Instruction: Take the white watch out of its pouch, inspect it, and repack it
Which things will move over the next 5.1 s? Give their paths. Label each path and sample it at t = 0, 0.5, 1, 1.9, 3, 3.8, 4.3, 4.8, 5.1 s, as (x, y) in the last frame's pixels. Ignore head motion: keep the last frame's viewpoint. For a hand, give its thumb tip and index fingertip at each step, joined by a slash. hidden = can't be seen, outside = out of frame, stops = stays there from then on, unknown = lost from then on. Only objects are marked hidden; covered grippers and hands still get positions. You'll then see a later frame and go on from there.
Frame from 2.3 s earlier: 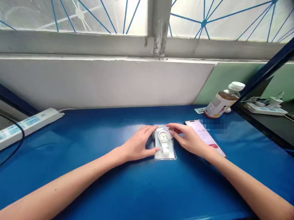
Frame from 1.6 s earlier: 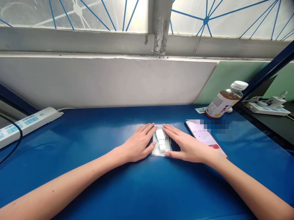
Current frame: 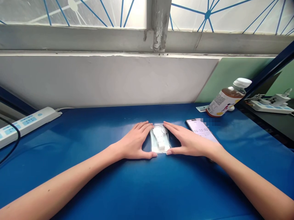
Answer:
left hand: (156, 157)/(156, 128) (156, 156)/(157, 127) (156, 154)/(153, 125) (151, 141)/(153, 125) (154, 146)/(149, 127) stops
right hand: (169, 155)/(163, 124) (171, 156)/(163, 124) (171, 155)/(164, 124) (169, 138)/(166, 126) (170, 142)/(166, 123) (172, 145)/(168, 123) stops

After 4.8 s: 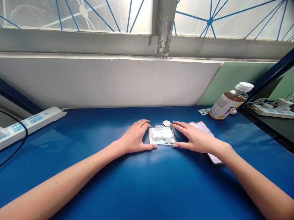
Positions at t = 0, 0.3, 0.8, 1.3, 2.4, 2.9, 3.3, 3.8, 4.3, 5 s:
left hand: (157, 149)/(153, 129) (157, 149)/(152, 129) (157, 149)/(152, 128) (155, 138)/(154, 130) (156, 142)/(155, 131) (158, 147)/(158, 130) (158, 148)/(157, 131) (158, 149)/(157, 131) (158, 148)/(160, 130) (158, 145)/(151, 129)
right hand: (175, 146)/(171, 124) (175, 146)/(171, 124) (176, 147)/(171, 124) (175, 139)/(166, 131) (173, 146)/(168, 124) (173, 147)/(169, 127) (173, 146)/(167, 126) (171, 145)/(167, 128) (173, 147)/(168, 128) (175, 145)/(169, 126)

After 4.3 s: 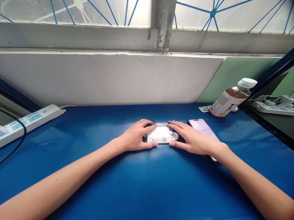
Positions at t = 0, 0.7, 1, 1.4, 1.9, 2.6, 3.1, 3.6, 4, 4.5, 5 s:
left hand: (157, 145)/(159, 128) (157, 143)/(150, 126) (157, 144)/(150, 127) (155, 143)/(157, 127) (156, 144)/(157, 128) (155, 144)/(157, 131) (154, 141)/(155, 128) stops
right hand: (172, 144)/(167, 126) (174, 143)/(169, 124) (171, 142)/(167, 124) (165, 138)/(164, 126) (176, 134)/(164, 124) (171, 132)/(164, 128) (178, 130)/(170, 132) (171, 135)/(167, 127) (171, 138)/(166, 133) stops

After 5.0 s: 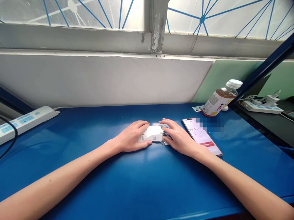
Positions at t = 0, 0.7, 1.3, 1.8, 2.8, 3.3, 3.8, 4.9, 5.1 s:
white wristwatch: (156, 131) (156, 132) (157, 131) (158, 131) (174, 128) (175, 117) (168, 124) (156, 110) (157, 109)
left hand: (150, 142)/(152, 128) (151, 142)/(152, 128) (151, 142)/(151, 127) (151, 142)/(151, 127) (151, 143)/(151, 128) (151, 143)/(151, 129) (153, 136)/(157, 115) (163, 125)/(168, 139) (162, 126)/(169, 137)
right hand: (164, 136)/(161, 134) (165, 137)/(161, 134) (169, 135)/(166, 133) (165, 138)/(161, 129) (171, 133)/(170, 128) (176, 122)/(171, 118) (170, 128)/(164, 123) (153, 103)/(142, 110) (155, 101)/(141, 107)

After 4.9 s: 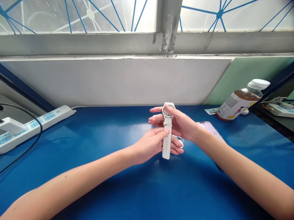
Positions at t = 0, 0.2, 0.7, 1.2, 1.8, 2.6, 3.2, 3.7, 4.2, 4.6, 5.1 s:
white wristwatch: (168, 112) (169, 111) (169, 112) (168, 112) (180, 100) (164, 120) (166, 113) (167, 119) (167, 121) (165, 119) (164, 120)
left hand: (176, 128)/(181, 143) (174, 129)/(182, 141) (175, 130)/(182, 144) (174, 130)/(183, 142) (182, 144)/(190, 161) (174, 133)/(174, 130) (172, 129)/(176, 136) (173, 130)/(178, 142) (173, 128)/(178, 142) (169, 124)/(175, 139) (168, 122)/(176, 139)
right hand: (164, 104)/(153, 111) (167, 103)/(152, 108) (167, 105)/(156, 107) (165, 108)/(155, 110) (183, 88)/(168, 95) (161, 112)/(149, 121) (164, 105)/(154, 115) (168, 100)/(152, 110) (173, 97)/(151, 109) (171, 98)/(154, 109) (174, 98)/(154, 110)

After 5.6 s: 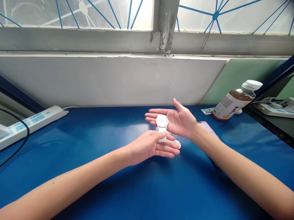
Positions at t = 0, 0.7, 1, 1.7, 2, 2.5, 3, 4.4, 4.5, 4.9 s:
white wristwatch: (162, 122) (164, 116) (170, 127) (176, 129) (180, 131) (181, 132) (170, 134) (164, 137) stops
left hand: (171, 131)/(175, 140) (165, 123)/(168, 132) (163, 133)/(167, 136) (167, 148)/(167, 130) (162, 147)/(164, 132) (161, 142)/(164, 129) (162, 144)/(164, 131) (165, 149)/(165, 132) stops
right hand: (172, 99)/(150, 111) (168, 102)/(157, 108) (182, 129)/(172, 121) (186, 136)/(179, 128) (188, 136)/(181, 133) (187, 138)/(181, 134) (179, 140)/(170, 137) (179, 149)/(174, 131) (181, 143)/(178, 131) (177, 148)/(170, 136)

